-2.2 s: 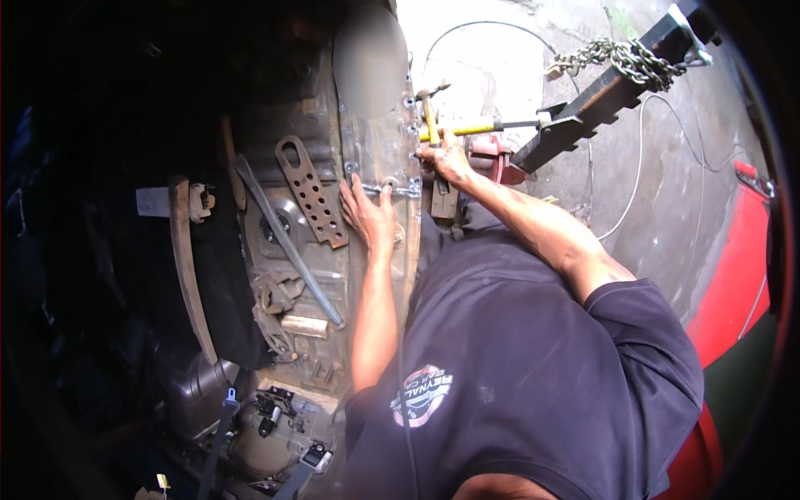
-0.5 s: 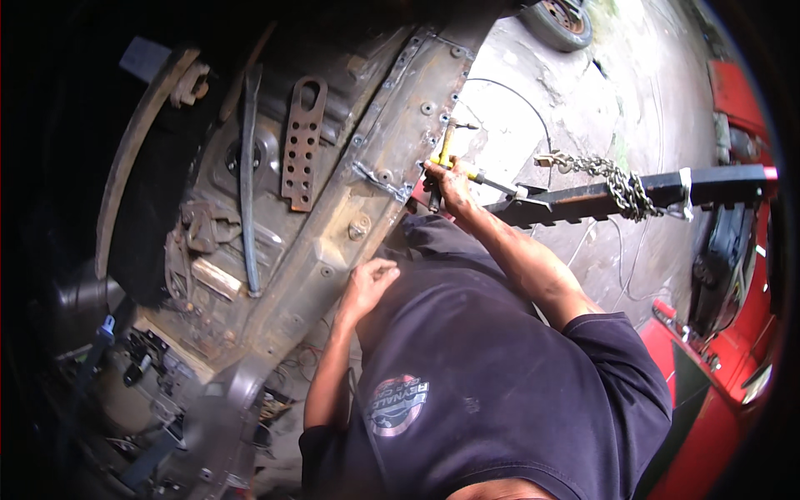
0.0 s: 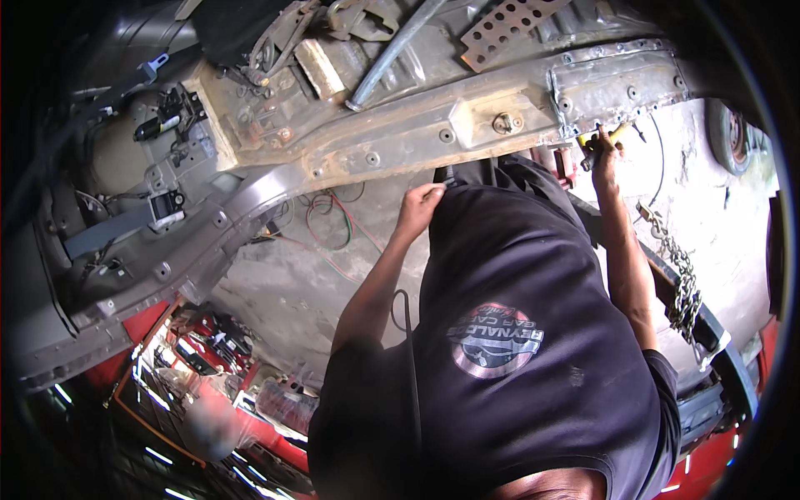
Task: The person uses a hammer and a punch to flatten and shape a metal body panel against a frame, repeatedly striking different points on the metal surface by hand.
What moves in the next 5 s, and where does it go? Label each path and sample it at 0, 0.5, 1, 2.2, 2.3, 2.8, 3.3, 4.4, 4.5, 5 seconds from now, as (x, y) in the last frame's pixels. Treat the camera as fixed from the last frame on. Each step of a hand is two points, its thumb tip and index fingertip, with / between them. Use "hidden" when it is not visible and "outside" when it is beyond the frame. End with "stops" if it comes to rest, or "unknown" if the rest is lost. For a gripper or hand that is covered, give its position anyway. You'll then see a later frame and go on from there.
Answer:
left hand: (439, 193)/(442, 187) (323, 183)/(328, 180) (413, 122)/(409, 125) (528, 88)/(549, 64) (529, 84)/(543, 57) (547, 89)/(550, 57) (548, 79)/(551, 50) (543, 54)/(546, 42) (533, 59)/(536, 47) (520, 80)/(523, 57)
right hand: (601, 128)/(601, 138) (596, 131)/(592, 134) (589, 128)/(597, 131) (593, 124)/(595, 126) (592, 123)/(594, 125) stops

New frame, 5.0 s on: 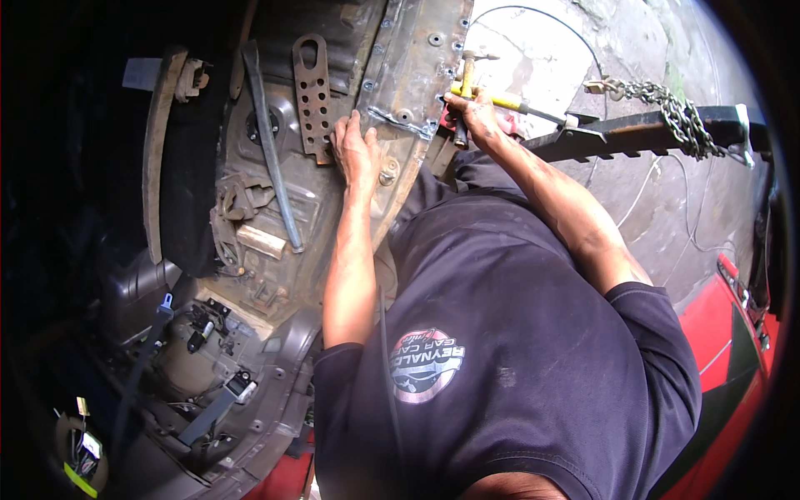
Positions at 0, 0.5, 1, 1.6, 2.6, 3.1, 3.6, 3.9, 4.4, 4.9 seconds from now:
yellow-handled body hammer: (466, 91) (463, 91) (466, 94) (467, 90) (469, 86) (470, 74) (478, 47) (474, 46) (479, 47) (482, 45)
left hand: (370, 131)/(354, 114) (402, 114)/(384, 90) (431, 133)/(407, 106) (402, 110)/(374, 103) (381, 117)/(363, 117) (389, 124)/(366, 109) (398, 115)/(370, 101) (374, 120)/(363, 109) (359, 124)/(361, 114) (364, 123)/(358, 110)
right hand: (445, 97)/(454, 91) (442, 98)/(451, 92) (446, 102)/(457, 95) (450, 105)/(458, 94) (453, 98)/(459, 89) (457, 88)/(466, 77) (461, 59)/(470, 49) (460, 58)/(470, 49) (466, 55)/(473, 49) (466, 49)/(469, 47)

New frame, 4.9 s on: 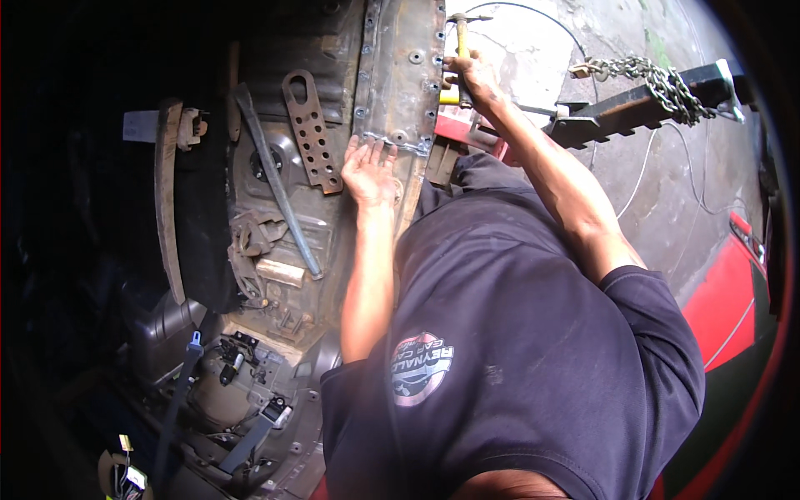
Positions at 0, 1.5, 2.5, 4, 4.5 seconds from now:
yellow-handled body hammer: (464, 54) (469, 143) (494, 97) (433, 89) (436, 85)
cut sheet-metal panel with drilled holes: (401, 67) (402, 67) (383, 77) (291, 161) (291, 162)
left hand: (363, 148)/(356, 136) (375, 155)/(364, 139) (331, 134)/(337, 122) (346, 144)/(320, 134) (340, 133)/(316, 123)
right hand: (448, 61)/(451, 58) (490, 166)/(475, 144) (494, 121)/(497, 103) (432, 93)/(421, 87) (438, 81)/(430, 80)

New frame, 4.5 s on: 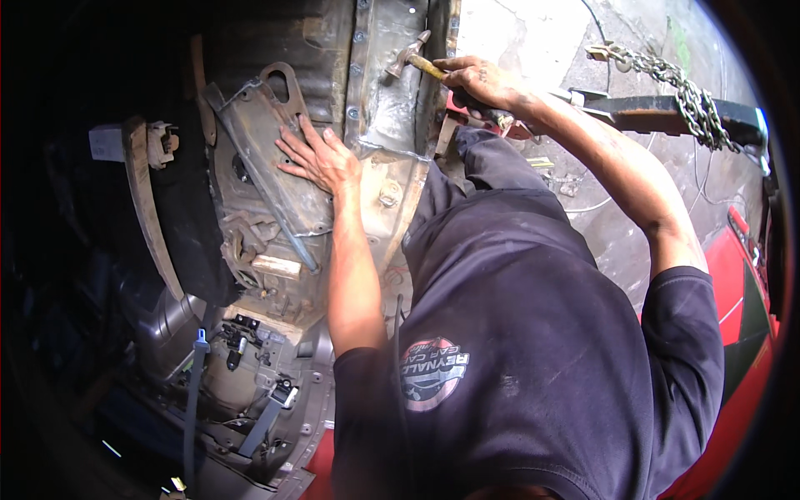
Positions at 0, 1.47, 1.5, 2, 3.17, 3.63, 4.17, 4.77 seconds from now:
yellow-handled body hammer: (442, 77) (427, 116) (427, 113) (434, 98) (427, 115) (454, 99) (459, 80) (434, 128)
right hand: (447, 77)/(435, 68) (433, 110)/(418, 106) (433, 107)/(416, 102) (434, 91)/(423, 87) (422, 105)/(427, 106) (444, 99)/(435, 94) (454, 91)/(442, 80) (448, 105)/(435, 98)

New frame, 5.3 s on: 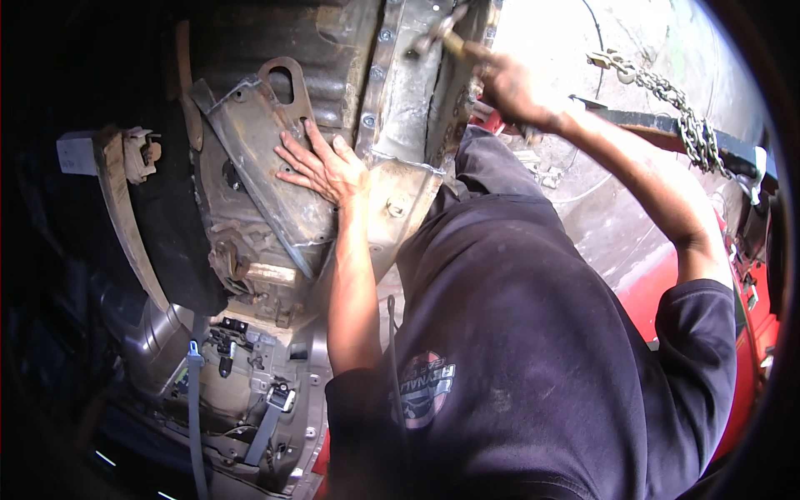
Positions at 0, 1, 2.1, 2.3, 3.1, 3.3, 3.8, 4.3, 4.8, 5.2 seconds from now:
yellow-handled body hammer: (476, 69) (483, 60) (507, 105) (517, 115) (512, 123) (512, 128) (514, 126) (507, 99) (512, 77) (501, 65)
cut sheet-metal panel with drilled holes: (271, 160) (271, 160) (271, 160) (271, 160) (285, 138) (282, 138) (282, 139) (413, 51) (409, 38) (413, 41)
left hand: (341, 135)/(310, 120) (340, 137)/(308, 122) (344, 123)/(312, 109) (388, 161)/(379, 150) (292, 228)/(298, 217) (292, 223)/(294, 212) (294, 235)/(289, 225) (358, 134)/(359, 136) (359, 116)/(360, 112) (362, 116)/(364, 115)
right hand: (481, 91)/(464, 78) (476, 66)/(465, 56) (507, 127)/(502, 97) (513, 140)/(511, 107) (510, 146)/(514, 115) (509, 153)/(506, 126) (504, 147)/(508, 126) (492, 103)/(494, 89) (491, 85)/(505, 73) (475, 71)/(492, 61)

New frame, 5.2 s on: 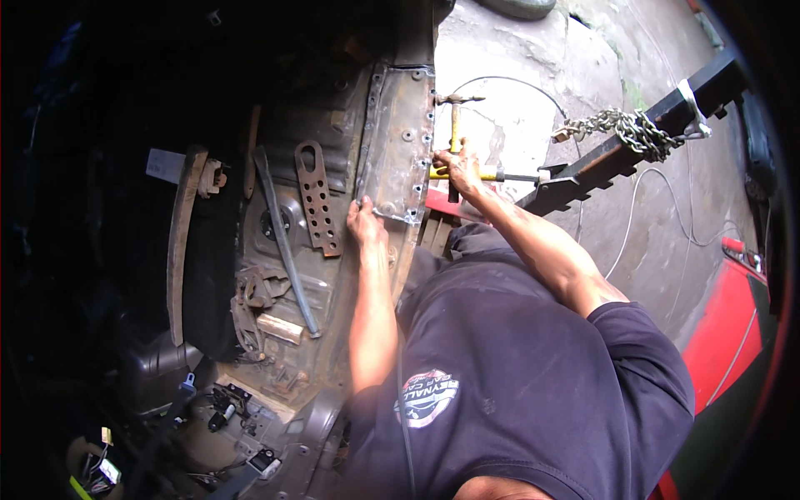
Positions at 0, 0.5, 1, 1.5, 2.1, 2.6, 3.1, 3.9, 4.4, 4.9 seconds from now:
cut sheet-metal panel with drilled holes: (399, 144) (398, 144) (397, 145) (404, 145) (408, 147) (408, 147) (414, 142) stops
left hand: (364, 196)/(366, 195) (362, 194)/(364, 196) (364, 192)/(368, 195) (375, 199)/(364, 199) (374, 198)/(364, 198) (371, 201)/(369, 204) (396, 205)/(398, 212) (411, 251)/(409, 248) (414, 224)/(398, 213) (410, 219)/(397, 207)
right hand: (437, 151)/(450, 144) (427, 149)/(442, 143) (429, 149)/(445, 142) (437, 145)/(451, 138) (447, 157)/(457, 149) (432, 171)/(444, 162) (438, 166)/(449, 148) stops

